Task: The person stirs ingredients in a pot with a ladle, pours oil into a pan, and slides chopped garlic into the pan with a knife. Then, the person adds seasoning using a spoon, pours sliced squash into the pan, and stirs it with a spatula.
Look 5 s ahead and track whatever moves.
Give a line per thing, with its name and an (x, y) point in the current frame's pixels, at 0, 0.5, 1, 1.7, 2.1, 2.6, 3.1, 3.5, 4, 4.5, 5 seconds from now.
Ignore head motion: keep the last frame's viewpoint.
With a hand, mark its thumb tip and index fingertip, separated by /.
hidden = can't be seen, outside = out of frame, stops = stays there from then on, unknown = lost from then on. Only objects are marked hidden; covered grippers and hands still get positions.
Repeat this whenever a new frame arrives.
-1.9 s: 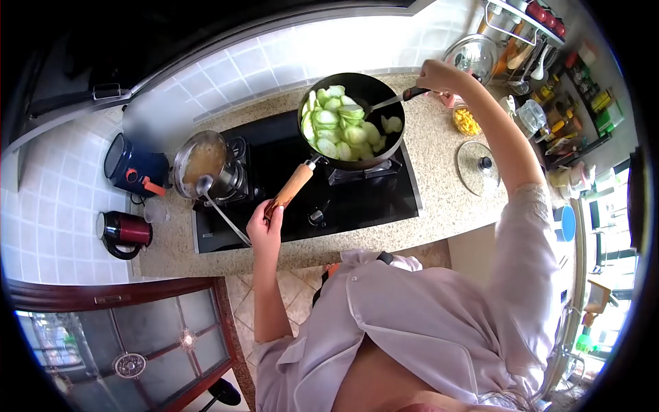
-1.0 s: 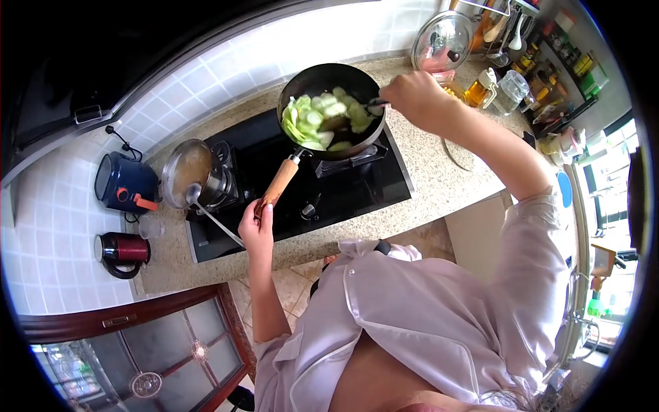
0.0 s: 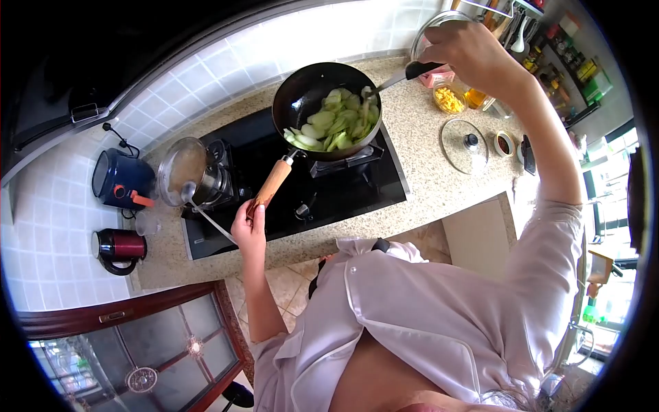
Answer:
metal spatula with black handle: (396, 79) (379, 84) (371, 85) (350, 102) (356, 128) (379, 85) (356, 105) (353, 123) (341, 91) (402, 96) (368, 74)
sliced green squash: (336, 123) (318, 118) (309, 115) (311, 121) (316, 119) (319, 114) (314, 120) (317, 118) (323, 118) (339, 115) (323, 117)
right hand: (444, 54)/(427, 52) (419, 62)/(401, 60) (414, 79)/(420, 82) (381, 99)/(394, 91) (394, 120)/(391, 115) (408, 69)/(411, 65) (384, 100)/(400, 93) (385, 114)/(388, 111) (385, 104)/(371, 96) (451, 80)/(435, 75) (409, 67)/(413, 66)

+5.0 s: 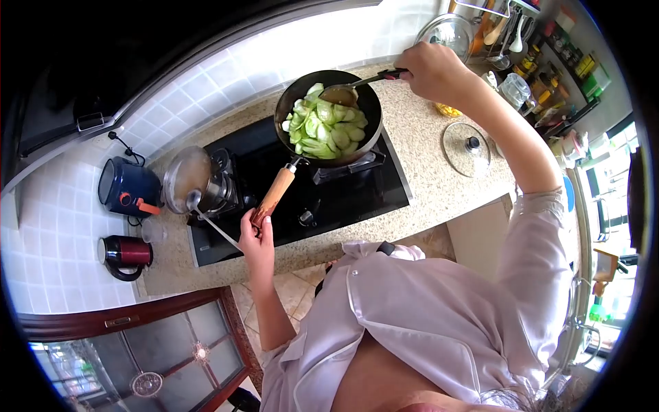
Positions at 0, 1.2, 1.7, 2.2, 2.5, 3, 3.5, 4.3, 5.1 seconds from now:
metal spatula with black handle: (366, 81) (350, 125) (373, 90) (356, 109) (372, 112) (359, 78) (368, 108) (373, 82) (368, 123)
sliced green squash: (323, 126) (316, 125) (318, 122) (319, 127) (317, 128) (317, 122) (337, 126) (322, 124) (311, 134)
right hand: (405, 73)/(410, 72) (383, 125)/(381, 115) (397, 71)/(402, 65) (388, 110)/(389, 98) (416, 98)/(415, 91) (394, 79)/(403, 73) (421, 80)/(399, 83) (403, 74)/(409, 68) (413, 116)/(417, 109)

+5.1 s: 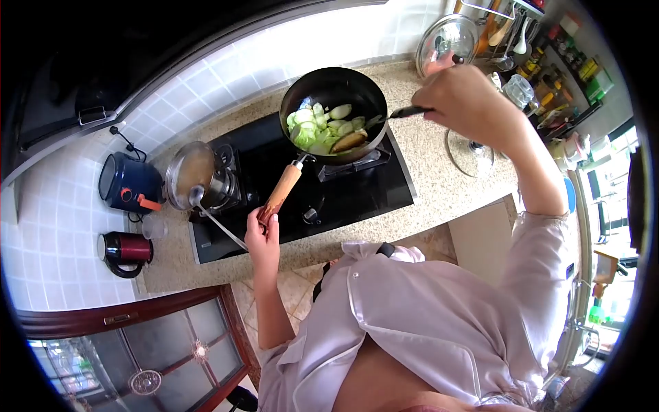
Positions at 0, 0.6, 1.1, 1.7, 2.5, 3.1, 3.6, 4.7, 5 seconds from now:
metal spatula with black handle: (379, 119) (354, 102) (370, 127) (359, 103) (353, 126) (369, 126) (371, 108) (388, 118) (358, 112)
sliced green squash: (321, 129) (329, 120) (336, 119) (335, 120) (337, 119) (346, 120) (329, 118) (319, 124) (317, 123)
left hand: (274, 216)/(266, 209) (273, 215)/(265, 209) (274, 216)/(266, 208) (273, 216)/(265, 209) (273, 216)/(265, 208) (274, 216)/(265, 208) (273, 218)/(264, 210) (275, 218)/(262, 220) (275, 222)/(261, 223)
right hand: (424, 113)/(428, 107) (400, 114)/(384, 103) (429, 129)/(403, 121) (405, 124)/(386, 104) (401, 142)/(379, 130) (436, 126)/(405, 119) (417, 113)/(419, 113) (434, 109)/(441, 100) (400, 110)/(401, 101)

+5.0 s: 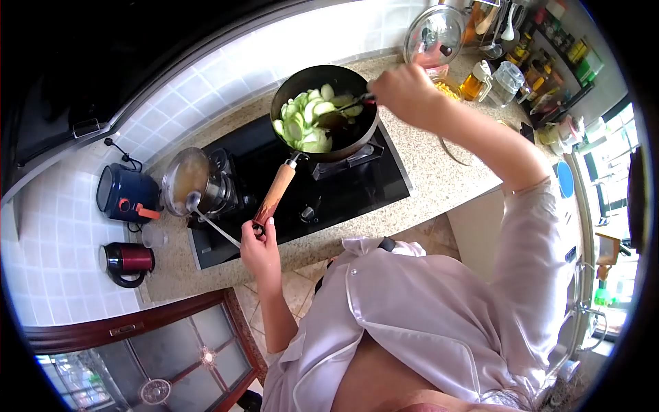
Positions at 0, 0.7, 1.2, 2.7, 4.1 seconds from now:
metal spatula with black handle: (346, 107) (347, 104) (364, 108) (347, 122) (358, 88)
sliced green squash: (306, 121) (307, 121) (308, 120) (318, 120) (322, 114)
right hand: (388, 102)/(388, 93) (372, 101)/(388, 96) (406, 95)/(416, 88) (379, 113)/(381, 103) (410, 74)/(395, 66)

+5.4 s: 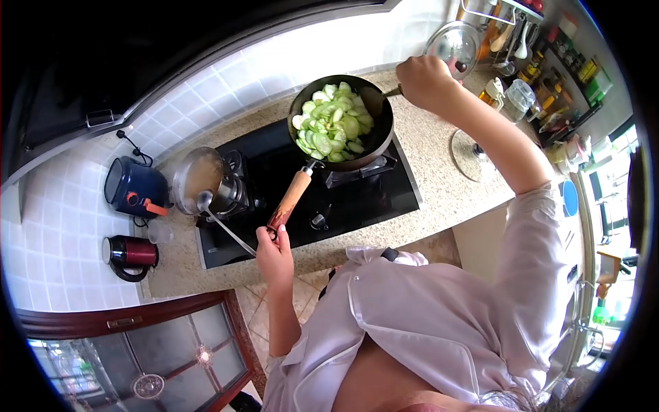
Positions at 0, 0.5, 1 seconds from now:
metal spatula with black handle: (389, 94) (361, 119) (367, 118)
sliced green squash: (332, 123) (328, 137) (338, 134)
right hand: (412, 84)/(415, 81) (397, 119)/(401, 111) (404, 117)/(402, 115)

